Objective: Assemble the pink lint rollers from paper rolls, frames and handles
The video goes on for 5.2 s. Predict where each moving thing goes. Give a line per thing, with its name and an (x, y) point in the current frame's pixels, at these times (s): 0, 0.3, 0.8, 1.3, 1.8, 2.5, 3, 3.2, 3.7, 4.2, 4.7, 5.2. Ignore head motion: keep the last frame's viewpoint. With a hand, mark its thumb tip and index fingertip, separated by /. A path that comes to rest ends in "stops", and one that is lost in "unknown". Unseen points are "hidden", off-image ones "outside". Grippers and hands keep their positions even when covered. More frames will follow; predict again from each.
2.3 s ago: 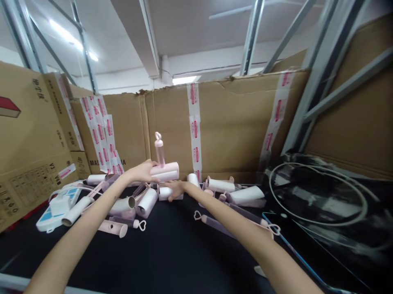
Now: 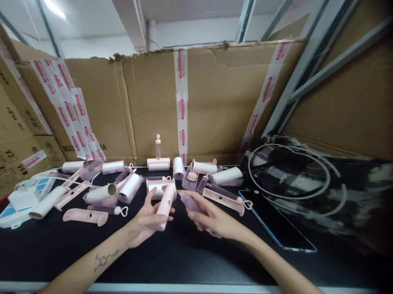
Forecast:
pink roller frame: (165, 206) (157, 224) (154, 226) (157, 226) (173, 221) (192, 215) stops
purple handle with heart loop: (192, 205) (180, 222) (180, 236) (187, 253) hidden hidden (202, 212) stops
white paper roll: (158, 189) (158, 189) (158, 189) (158, 189) (164, 190) (159, 195) (161, 222) (163, 216) (161, 217) (157, 221) (152, 210) (161, 220)
translucent purple cover: (155, 195) (155, 195) (155, 195) (155, 195) (165, 198) (168, 206) (162, 201) (160, 200) (156, 196) stops
left hand: (167, 217)/(160, 186) (162, 203)/(166, 202) (162, 208)/(167, 214) (164, 222)/(171, 228) (162, 194)/(159, 178) (163, 210)/(157, 190) (169, 226)/(167, 205) (172, 226)/(168, 203) (168, 220)/(167, 199) (148, 202)/(143, 244) (158, 211)/(159, 195) (166, 229)/(165, 207)
right hand: (188, 210)/(181, 196) (178, 227)/(170, 214) (176, 242)/(166, 233) (171, 239)/(169, 261) unknown

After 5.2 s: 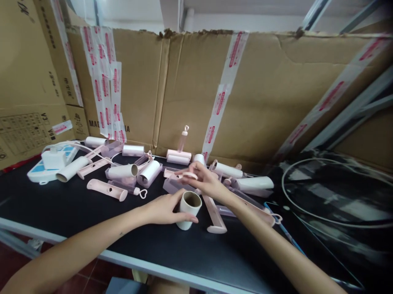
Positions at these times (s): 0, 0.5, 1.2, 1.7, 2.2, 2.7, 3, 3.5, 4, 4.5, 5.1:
pink roller frame: (214, 214) (214, 214) (214, 213) (192, 200) (190, 201) (189, 230) (193, 237) (193, 245) (195, 247) (188, 191) (211, 190)
purple handle with heart loop: (227, 212) (227, 212) (236, 213) (212, 204) (210, 205) (225, 261) (229, 266) (233, 278) (228, 275) (221, 191) (224, 178)
white paper roll: (189, 210) (183, 213) (187, 208) (171, 192) (175, 195) (177, 217) (179, 223) (178, 231) (180, 233) (174, 189) (203, 197)
translucent purple cover: (174, 186) (174, 186) (174, 186) (174, 186) (174, 186) (174, 186) (174, 186) (174, 186) (174, 186) (174, 186) (194, 202)
round pink end cap: (190, 175) (190, 185) (190, 198) hidden hidden hidden hidden hidden hidden hidden hidden
left hand: (196, 221)/(192, 199) (190, 215)/(192, 198) (192, 215)/(187, 190) (176, 177)/(172, 175) (193, 191)/(182, 176) (203, 230)/(200, 212) (203, 234)/(202, 217) (205, 241)/(201, 225) (207, 250)/(204, 227) (188, 185)/(184, 175) (191, 206)/(186, 173)
right hand: (186, 181)/(180, 169) (187, 212)/(176, 189) (227, 219)/(223, 206) (209, 204)/(206, 199) (203, 207)/(205, 203) (201, 205)/(199, 203) (202, 205)/(206, 208) (201, 211)/(206, 214) (207, 218)/(199, 217) (240, 200)/(219, 183) (237, 183)/(222, 176)

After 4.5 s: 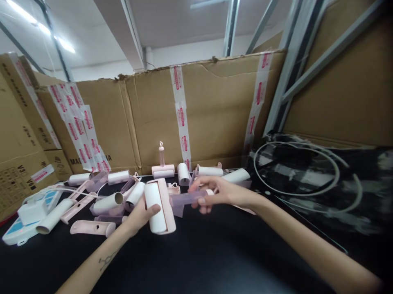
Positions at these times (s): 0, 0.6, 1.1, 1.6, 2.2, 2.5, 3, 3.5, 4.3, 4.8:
pink roller frame: (166, 206) (187, 199) (186, 211) (185, 218) (164, 171) stops
purple handle with heart loop: (190, 198) (193, 184) (189, 192) (184, 200) (163, 159) stops
white paper roll: (155, 207) (184, 208) (185, 221) (185, 230) (164, 179) stops
translucent purple cover: (177, 208) (185, 215) (187, 229) (186, 232) (163, 180) stops
translucent purple cover: (195, 188) (195, 188) (195, 188) (195, 188) (195, 188) (195, 188) (195, 212) (184, 228) (187, 230) (185, 226)
round pink end cap: hidden hidden hidden hidden (196, 180) (196, 180) (194, 205) (192, 223) stops
left hand: (161, 201)/(160, 191) (174, 220)/(164, 188) (181, 234)/(176, 206) (180, 236)/(171, 203) (179, 223)/(170, 202) (177, 223)/(173, 203) (166, 221)/(170, 197) (166, 215)/(173, 198) (174, 239)/(181, 219) (110, 201)/(114, 191)
right hand: (202, 202)/(189, 190) (201, 187)/(191, 183) (200, 196)/(190, 192) (192, 216)/(185, 202) (166, 160)/(162, 155) (169, 164)/(158, 155) (205, 226)/(201, 226) (216, 187)/(208, 186) (207, 173)/(198, 168) (193, 231)/(187, 234)

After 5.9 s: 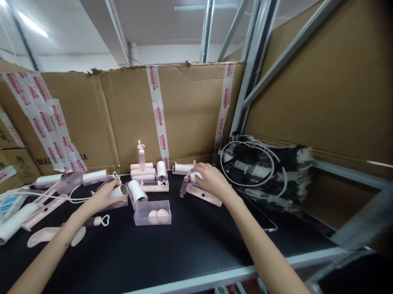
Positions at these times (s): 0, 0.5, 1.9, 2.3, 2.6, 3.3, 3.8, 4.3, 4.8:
white paper roll: (198, 177) (199, 177) (149, 233) (144, 227) (142, 226) (136, 226) (139, 230) stops
pink roller frame: (204, 195) (204, 195) (204, 195) (204, 195) (204, 195) (204, 195) (204, 195) (204, 195) (199, 203)
round pink end cap: (163, 215) (163, 215) (151, 209) (142, 216) (141, 213) hidden hidden hidden hidden
round pink end cap: (154, 216) (154, 216) hidden hidden hidden hidden (141, 214) (144, 217) (146, 219)
left hand: (126, 198)/(122, 186) (147, 227)/(153, 209) (153, 251)/(154, 219) (153, 246)/(152, 211) (150, 249)/(151, 209) (149, 242)/(149, 219) (150, 243)/(151, 217) unknown
right hand: (196, 177)/(191, 173) (208, 177)/(203, 169) (153, 209)/(152, 206) (149, 232)/(134, 218) (147, 230)/(136, 213) (158, 210)/(152, 208) (146, 216)/(146, 212) (138, 237)/(128, 219) (170, 191)/(164, 186)

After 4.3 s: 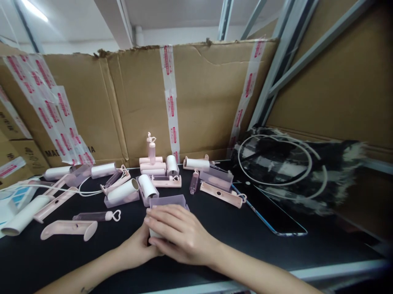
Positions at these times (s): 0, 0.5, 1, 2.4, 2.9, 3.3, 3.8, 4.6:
white paper roll: (159, 231) (160, 229) (160, 229) (141, 220) (142, 231) (142, 231) (141, 231) (138, 204)
pink roller frame: (221, 194) (216, 203) (212, 211) (155, 229) (163, 236) (154, 242) (155, 241) (146, 193)
right hand: (156, 240)/(144, 221) (190, 191)/(182, 184) (216, 215)/(219, 213) (157, 201)/(152, 190) (159, 200)/(151, 196) (158, 210)/(149, 196) (155, 211)/(146, 195) (142, 226)/(150, 227)

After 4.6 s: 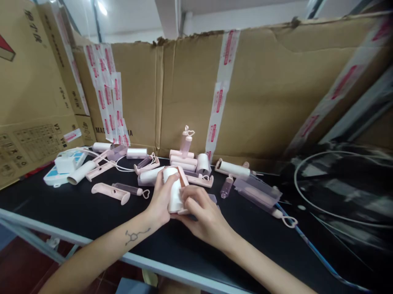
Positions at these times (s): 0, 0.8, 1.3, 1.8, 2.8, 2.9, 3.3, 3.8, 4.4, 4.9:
translucent purple cover: (211, 200) (211, 200) (211, 200) (211, 200) (211, 200) (211, 200) (211, 200) (211, 200) (219, 222) (213, 226)
white paper roll: (174, 190) (173, 175) (170, 177) (173, 184) (179, 198) (180, 202) (186, 214) (197, 209) (217, 216) (215, 217)
pink roller frame: (184, 181) (182, 168) (178, 168) (182, 179) (191, 200) (192, 204) (198, 216) (213, 210) (221, 204) (217, 206)
purple handle with heart loop: (227, 187) (227, 187) (227, 187) (227, 187) (211, 204) (211, 207) (210, 219) (225, 214) (228, 192) (223, 195)
left hand: (179, 172)/(174, 170) (179, 160)/(171, 156) (173, 162)/(169, 159) unknown
right hand: (177, 209)/(186, 213) (177, 196)/(183, 206) (171, 197)/(179, 206) (221, 201)/(208, 187) (216, 209)/(209, 198) (215, 213)/(207, 200) (216, 224)/(209, 215) (231, 215)/(217, 205) (228, 196)/(229, 189) (227, 196)/(230, 194)

